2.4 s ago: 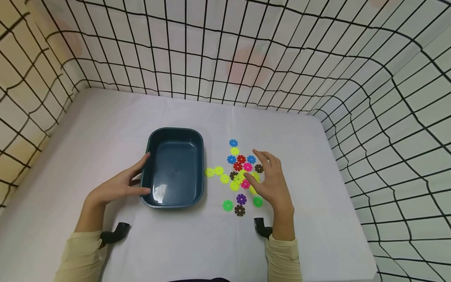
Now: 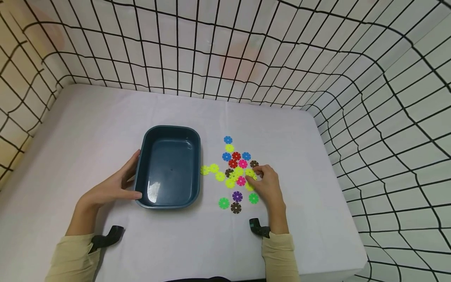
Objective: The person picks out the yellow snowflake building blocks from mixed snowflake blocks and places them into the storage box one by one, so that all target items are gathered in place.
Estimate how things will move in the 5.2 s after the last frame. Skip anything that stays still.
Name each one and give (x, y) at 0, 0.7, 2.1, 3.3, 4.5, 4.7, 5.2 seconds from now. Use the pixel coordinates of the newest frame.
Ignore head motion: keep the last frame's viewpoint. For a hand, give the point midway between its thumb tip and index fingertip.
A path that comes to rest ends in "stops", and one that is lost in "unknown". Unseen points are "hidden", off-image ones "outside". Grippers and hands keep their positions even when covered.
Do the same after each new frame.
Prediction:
yellow snowflake block: (250, 173) (246, 169) (175, 133) (157, 147) (158, 151) stops
right hand: (252, 174) (249, 171) (179, 134) (161, 147) (159, 148) (157, 147) (184, 150)

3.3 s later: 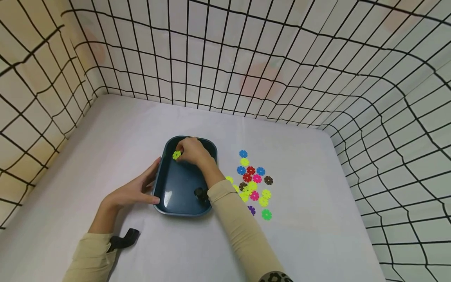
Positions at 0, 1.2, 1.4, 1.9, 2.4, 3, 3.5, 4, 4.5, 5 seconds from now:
right hand: (180, 155) (178, 156) (178, 154) (203, 159) (251, 169) (259, 176) (264, 186) (269, 191) (271, 194) (274, 195)

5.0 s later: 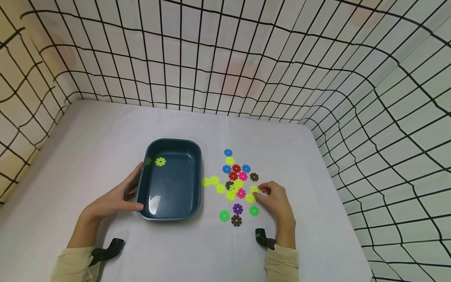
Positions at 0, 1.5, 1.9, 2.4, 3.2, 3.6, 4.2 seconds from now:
yellow snowflake block: (254, 190) (252, 190) (252, 190) (251, 188) (242, 184) (227, 171) (208, 163)
right hand: (259, 191) (254, 191) (254, 191) (253, 189) (245, 185) (230, 172) (212, 164)

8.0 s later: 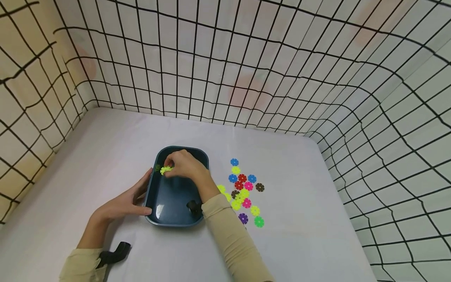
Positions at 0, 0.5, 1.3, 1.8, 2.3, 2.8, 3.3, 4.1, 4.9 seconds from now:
right hand: (168, 170) (171, 171) (171, 172) (168, 171) (164, 170) (173, 163) (190, 159) (213, 169) (216, 182)

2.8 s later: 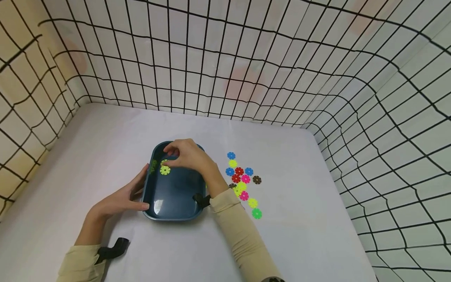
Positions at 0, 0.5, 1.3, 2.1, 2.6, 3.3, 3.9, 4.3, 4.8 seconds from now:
right hand: (168, 158) (185, 154) (209, 164) (212, 177) (212, 183) (213, 185) (212, 186) (213, 185) (215, 183)

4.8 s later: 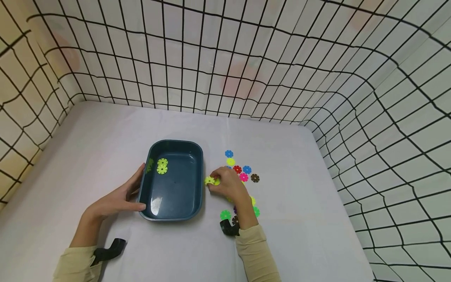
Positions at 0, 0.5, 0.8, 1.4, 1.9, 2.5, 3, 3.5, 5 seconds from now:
yellow snowflake block: (209, 181) (211, 178) (212, 176) (207, 168) (195, 159) (175, 154) (167, 153) (163, 152) (164, 159)
right hand: (213, 181) (214, 179) (216, 177) (212, 170) (199, 160) (179, 155) (172, 154) (168, 153) (167, 158)

